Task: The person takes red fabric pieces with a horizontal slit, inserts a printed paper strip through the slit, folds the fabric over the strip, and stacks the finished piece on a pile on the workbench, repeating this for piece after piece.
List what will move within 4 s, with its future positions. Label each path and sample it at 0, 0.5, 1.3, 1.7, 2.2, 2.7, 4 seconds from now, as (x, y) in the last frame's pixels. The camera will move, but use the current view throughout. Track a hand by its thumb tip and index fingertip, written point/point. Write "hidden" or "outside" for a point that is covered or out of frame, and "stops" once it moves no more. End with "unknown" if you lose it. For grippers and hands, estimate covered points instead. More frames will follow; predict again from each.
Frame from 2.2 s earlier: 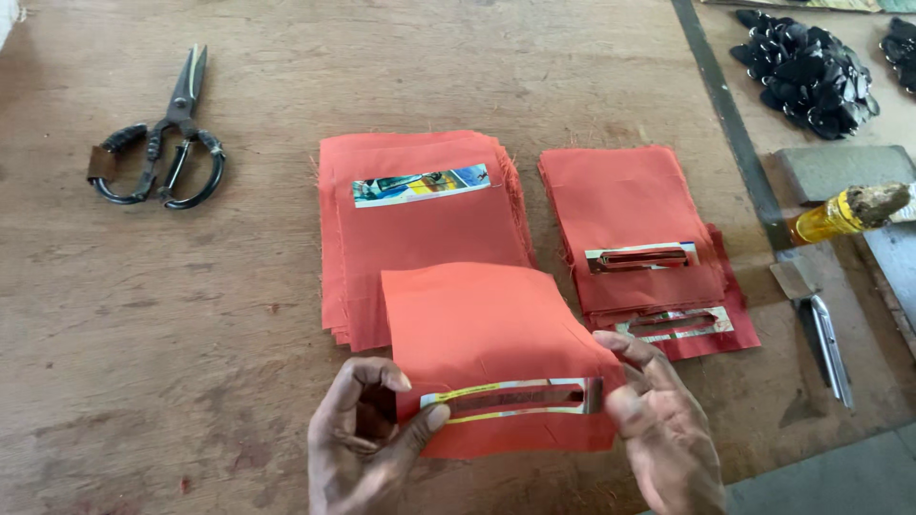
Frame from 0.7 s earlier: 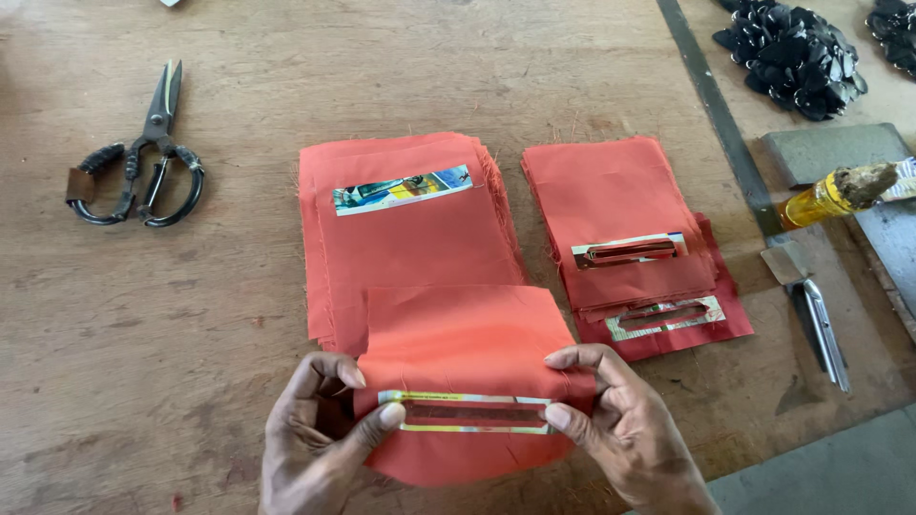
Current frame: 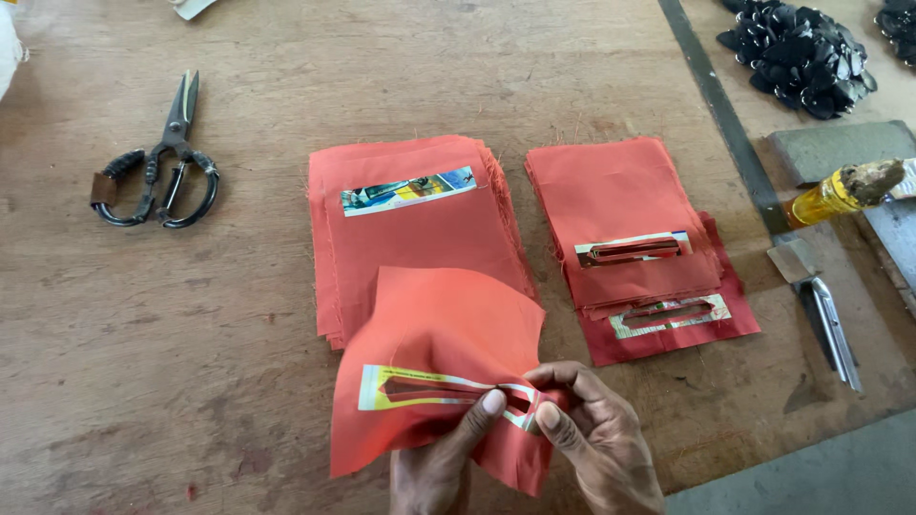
red fabric piece with yellow-white paper strip: (444, 369) (448, 341) (503, 375) (511, 385) (601, 287) (641, 221) (616, 221)
left hand: (489, 401)/(485, 381) (499, 413)/(483, 379) (456, 393)/(450, 355) (448, 395)/(430, 350) (523, 329)/(525, 208) (599, 264)/(562, 163) (481, 329)/(467, 303)
right hand: (544, 405)/(532, 377) (518, 421)/(537, 377) (586, 423)/(595, 386) (628, 453)/(612, 416) (717, 339)/(715, 281) (709, 260)/(716, 213) (674, 279)/(675, 249)

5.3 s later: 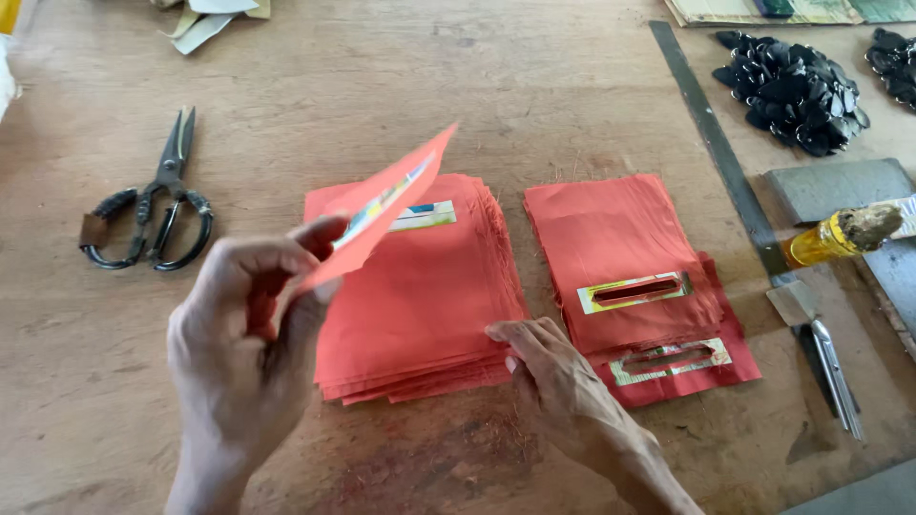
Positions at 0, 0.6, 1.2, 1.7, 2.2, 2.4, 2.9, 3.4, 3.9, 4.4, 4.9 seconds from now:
red fabric piece with blue-green printed strip: (369, 222) (501, 469) (494, 499) outside outside outside stops
left hand: (320, 289)/(311, 274) (432, 464)/(356, 384) (426, 466)/(388, 406) (426, 473)/(397, 403) (425, 481)/(428, 456) (432, 477)/(432, 460) (408, 508)/(435, 468) (417, 512)/(441, 469) outside/(438, 469) (426, 463)/(423, 457) (431, 469)/(420, 459)
right hand: (517, 362)/(498, 330) (542, 432)/(525, 396) (585, 418)/(593, 385) (460, 459)/(454, 432) (458, 464)/(448, 447) (472, 467)/(454, 449) (481, 490)/(452, 468) (486, 487)/(451, 464) (491, 489)/(453, 466) (490, 497)/(453, 469) (485, 502)/(450, 468)

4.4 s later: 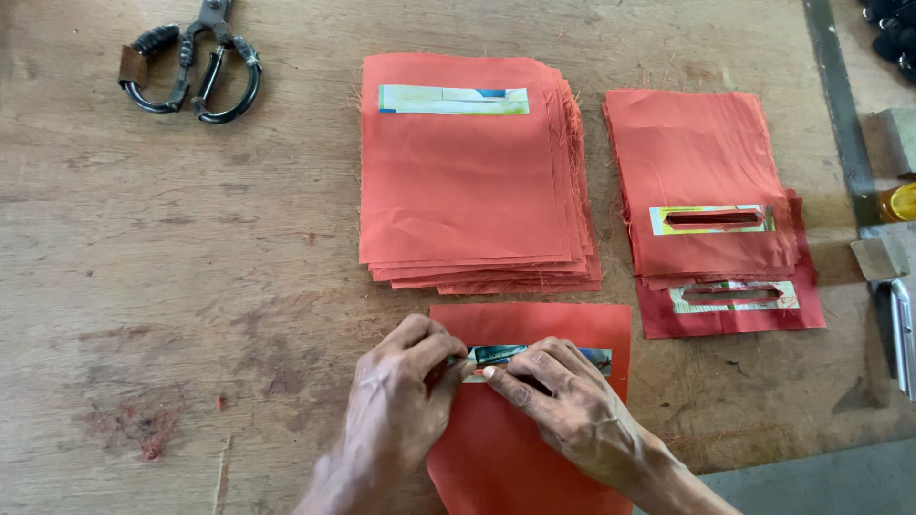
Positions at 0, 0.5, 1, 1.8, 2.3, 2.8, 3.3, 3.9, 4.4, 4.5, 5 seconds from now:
left hand: (466, 362)/(464, 356) (467, 369)/(459, 358) (473, 362)/(457, 341) (471, 374)/(456, 339) (463, 386)/(493, 364) (452, 394)/(501, 374) (450, 390)/(496, 362) (516, 442)/(540, 375) (509, 439)/(552, 370) (535, 435)/(559, 368) (471, 427)/(470, 367)
right hand: (523, 403)/(491, 372) (520, 406)/(488, 370) (525, 407)/(492, 370) (538, 410)/(504, 368) (562, 415)/(529, 370) (587, 418)/(556, 372) (594, 411)/(567, 371) (592, 414)/(567, 367) (604, 407)/(584, 377) stops

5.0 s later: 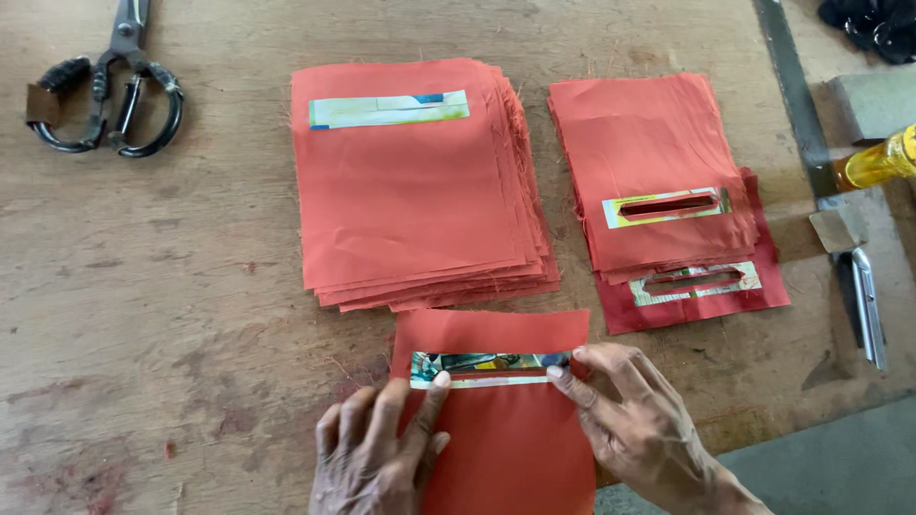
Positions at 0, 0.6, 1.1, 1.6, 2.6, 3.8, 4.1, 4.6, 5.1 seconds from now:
red fabric piece with blue-green printed strip: (494, 426) (492, 423) (506, 407) (528, 321) (494, 322) stops
left hand: (445, 438)/(438, 377) (432, 433)/(397, 373) (463, 463)/(437, 393) (542, 404)/(528, 342) (402, 313)/(385, 255) (454, 399)/(455, 379) (456, 398)/(455, 380) (457, 398)/(456, 377) (458, 396)/(458, 386)
right hand: (580, 403)/(553, 370) (584, 373)/(602, 312) (585, 364)/(607, 300) (619, 412)/(647, 339) (586, 288)/(624, 240) (498, 382)/(497, 369) (485, 397)/(486, 374) (495, 386)/(482, 365) (489, 398)/(473, 380)

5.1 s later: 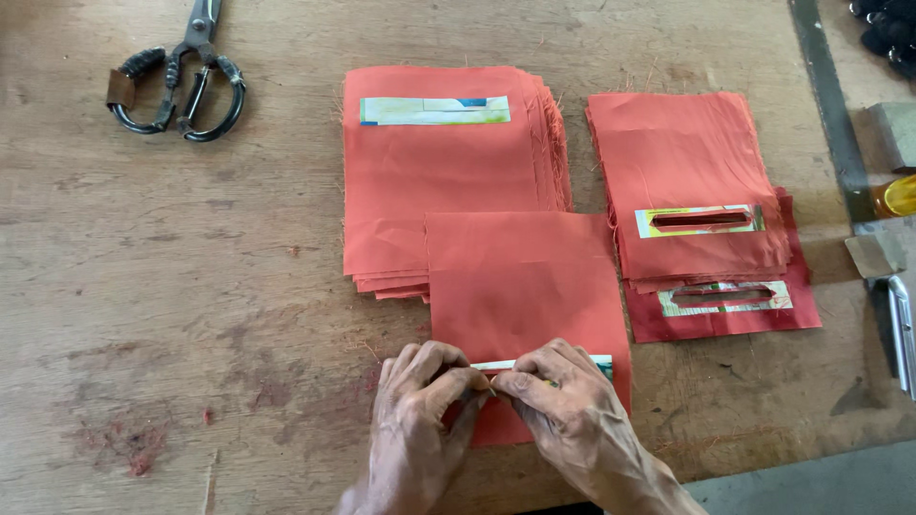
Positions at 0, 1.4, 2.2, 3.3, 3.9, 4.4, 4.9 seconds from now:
left hand: (482, 394)/(483, 384) (452, 422)/(474, 398) (483, 389)/(472, 379) (474, 400)/(477, 380) (519, 445)/(537, 387) (516, 449)/(550, 389) (481, 454)/(497, 400)
right hand: (512, 399)/(497, 380) (530, 431)/(499, 390) (530, 433)/(500, 389) (590, 433)/(553, 385) (598, 442)/(568, 389) (621, 444)/(593, 393) (625, 432)/(606, 398)

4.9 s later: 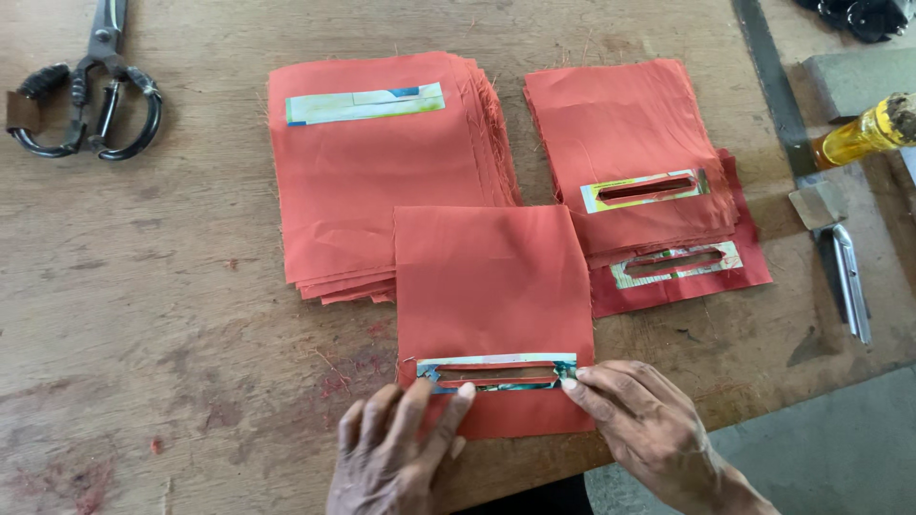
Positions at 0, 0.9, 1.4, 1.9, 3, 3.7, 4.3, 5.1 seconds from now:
red fabric piece with blue-green printed strip: (492, 319) (498, 323) (499, 303) (491, 310) (452, 308) (447, 308) (432, 311) (418, 293)
left hand: (455, 445)/(465, 390) (409, 368)/(390, 338) (418, 359)/(420, 321) (412, 357)/(390, 332) (384, 366)/(349, 341) (374, 364)/(345, 350) (356, 348)/(316, 340) (348, 401)/(382, 298)
right hand: (593, 406)/(569, 376) (598, 355)/(614, 299) (578, 329)/(585, 279) (580, 351)/(590, 298) (519, 353)/(548, 267) (524, 346)/(547, 272) (520, 333)/(527, 276) (507, 326)/(536, 286)

